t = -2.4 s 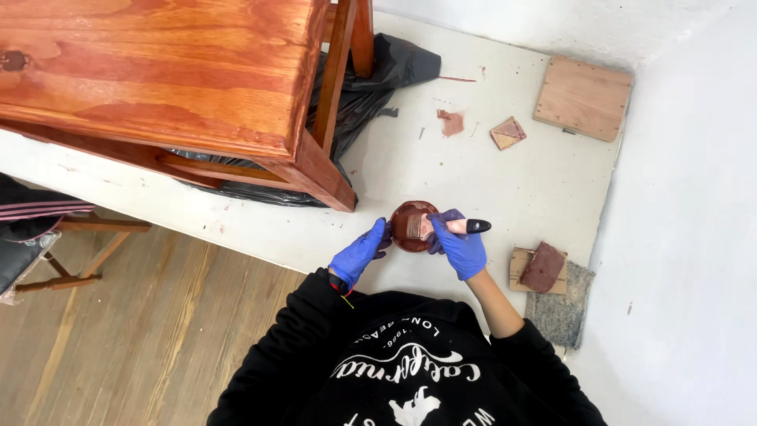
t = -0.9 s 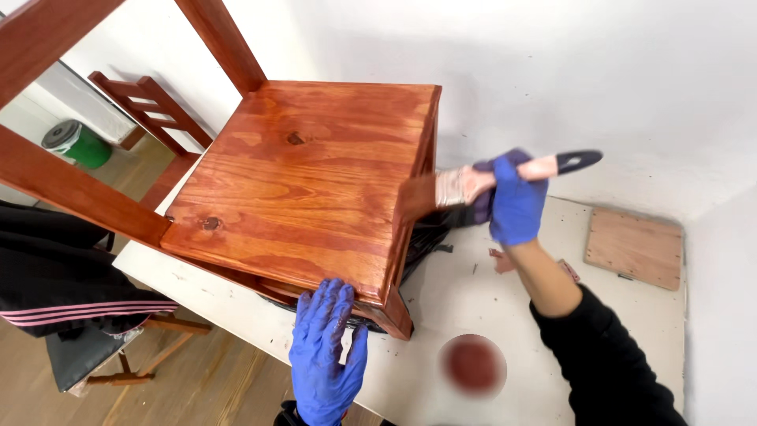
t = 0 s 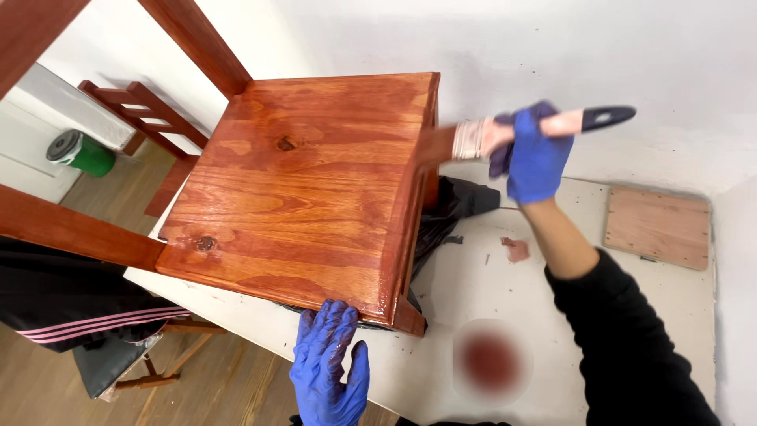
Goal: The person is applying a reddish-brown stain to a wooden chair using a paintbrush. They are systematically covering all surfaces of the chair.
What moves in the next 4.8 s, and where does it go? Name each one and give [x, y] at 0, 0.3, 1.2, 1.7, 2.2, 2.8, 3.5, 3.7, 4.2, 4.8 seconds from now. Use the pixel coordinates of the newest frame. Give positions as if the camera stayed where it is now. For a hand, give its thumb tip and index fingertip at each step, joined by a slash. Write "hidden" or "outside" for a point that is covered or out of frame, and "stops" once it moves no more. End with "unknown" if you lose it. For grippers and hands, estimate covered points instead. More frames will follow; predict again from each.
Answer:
paintbrush with pale, black-tipped handle: [518, 131] [510, 207] [517, 116] [513, 78] [478, 256] [511, 301] [462, 210] [462, 184] [479, 209] [474, 259]
left hand: [360, 340]/[352, 318] [358, 340]/[351, 321] [352, 345]/[353, 326] [353, 341]/[351, 322] [311, 380]/[315, 377] outside [347, 395]/[343, 376] [303, 408]/[298, 399] [291, 386]/[286, 378] [292, 376]/[285, 369]
right hand: [519, 105]/[520, 129] [504, 178]/[498, 206] [507, 93]/[506, 117] [504, 56]/[504, 75] [459, 251]/[456, 259] [482, 274]/[475, 292] [449, 200]/[449, 222] [451, 177]/[454, 193] [463, 191]/[460, 208] [460, 243]/[461, 253]

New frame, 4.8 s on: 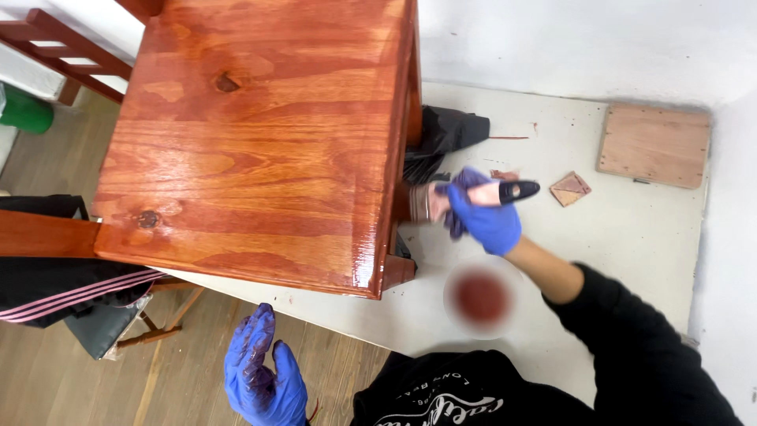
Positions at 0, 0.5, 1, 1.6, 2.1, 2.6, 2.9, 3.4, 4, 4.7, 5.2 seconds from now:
paintbrush with pale, black-tipped handle: [464, 198] [475, 225] [459, 196] [473, 127] [458, 259] [448, 116] [448, 194] [482, 88] [449, 143] [443, 144] [425, 170]
left hand: [276, 341]/[266, 337] [294, 346]/[295, 339] [288, 351]/[289, 340] [297, 342]/[299, 334] [299, 337]/[302, 331] [296, 335]/[298, 327] [295, 332]/[296, 321] [292, 340]/[292, 337] [295, 345]/[291, 340] [292, 336]/[293, 327] [293, 325]/[292, 322]
right hand: [447, 180]/[449, 192] [461, 210]/[451, 224] [446, 200]/[442, 188] [451, 128]/[448, 132] [457, 267]/[439, 253] [442, 130]/[432, 116] [439, 202]/[427, 192] [472, 77]/[481, 78] [438, 146]/[441, 138] [436, 145]/[429, 139] [433, 181]/[420, 170]

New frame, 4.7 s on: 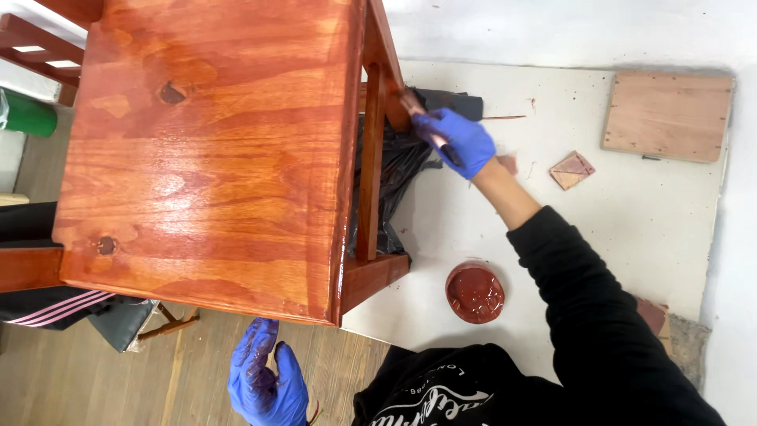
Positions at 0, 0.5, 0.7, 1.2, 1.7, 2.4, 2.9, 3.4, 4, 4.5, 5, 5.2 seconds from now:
paintbrush with pale, black-tipped handle: [428, 125] [415, 152] [399, 148] [403, 146] [440, 116] [416, 98] [431, 230] [438, 107] [431, 140] [430, 129] [429, 207] [442, 266]
left hand: [273, 340]/[271, 333] [278, 326]/[275, 324] [280, 322]/[276, 329] [276, 326]/[273, 332] [271, 323]/[267, 318] [261, 368]/[256, 361] [265, 362]/[262, 353] [267, 357]/[264, 341] [263, 356]/[257, 344] [258, 356]/[251, 345] [267, 382]/[261, 377] [272, 403]/[270, 405]
right hand: [420, 127]/[413, 121] [424, 164]/[410, 152] [418, 158]/[404, 160] [416, 157]/[403, 150] [445, 123]/[421, 104] [418, 89]/[395, 84] [420, 232]/[408, 220] [429, 114]/[434, 106] [424, 140]/[421, 135] [424, 136]/[425, 129] [417, 210]/[410, 200] [439, 273]/[430, 261]

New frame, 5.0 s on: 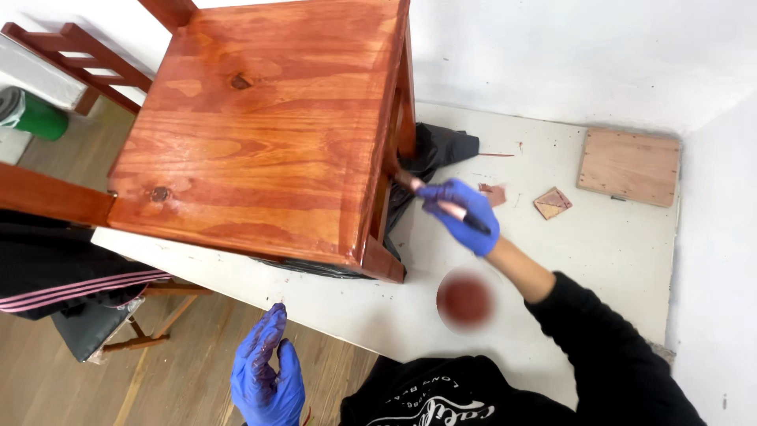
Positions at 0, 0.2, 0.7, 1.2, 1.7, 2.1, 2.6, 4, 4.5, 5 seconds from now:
paintbrush with pale, black-tipped handle: [438, 200] [445, 252] [457, 250] [468, 292] [447, 322] [461, 252] outside [455, 235] [476, 5] [540, 253]
left hand: [281, 337]/[280, 325] [285, 353]/[288, 347] [275, 386]/[282, 380] [199, 396]/[194, 399] [189, 386]/[189, 384] [228, 367]/[228, 361] [240, 383]/[235, 364] [268, 352]/[275, 331] [275, 359]/[280, 335] [237, 322]/[246, 307]
right hand: [427, 203]/[423, 193] [442, 259]/[435, 247] [467, 245]/[452, 239] [477, 289]/[474, 285] [450, 310]/[453, 308] [460, 226]/[447, 235] outside [420, 231]/[414, 227] [460, 2]/[464, 16] [496, 231]/[488, 255]

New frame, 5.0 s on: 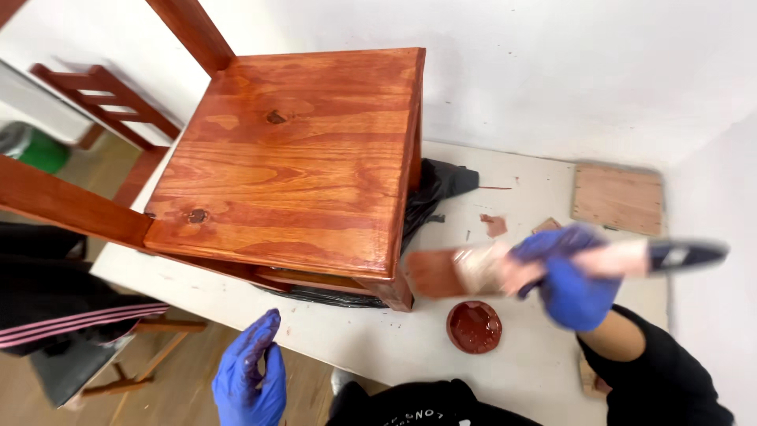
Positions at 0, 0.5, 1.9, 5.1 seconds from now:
paintbrush with pale, black-tipped handle: [556, 264] [465, 206] [410, 134] [459, 186]
left hand: [266, 338]/[277, 323] [189, 298]/[187, 294] [221, 286]/[239, 274] [234, 308]/[247, 298]
right hand: [516, 245]/[508, 268] [444, 177]/[436, 201] [404, 111]/[403, 132] [442, 172]/[437, 179]

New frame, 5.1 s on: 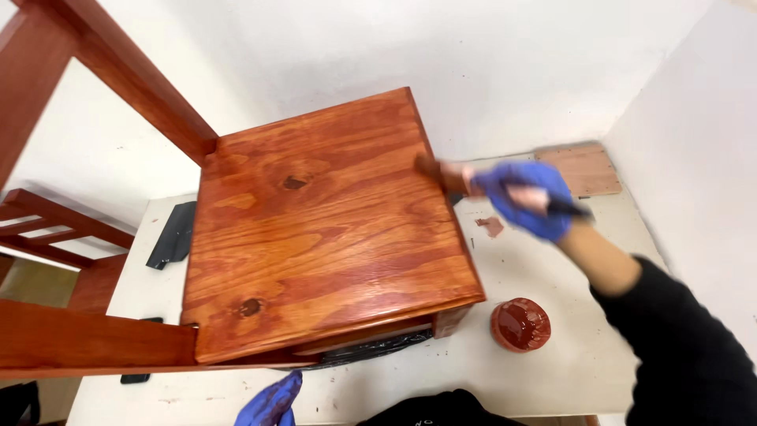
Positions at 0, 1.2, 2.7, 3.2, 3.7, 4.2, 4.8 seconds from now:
paintbrush with pale, black-tipped handle: [499, 189] [481, 229] [575, 360] outside outside outside [503, 405]
left hand: [292, 393]/[298, 377] [402, 389]/[418, 380] outside outside outside outside outside
right hand: [480, 182]/[475, 189] [488, 220]/[487, 224] [599, 354]/[582, 354] outside outside outside [508, 392]/[511, 409]

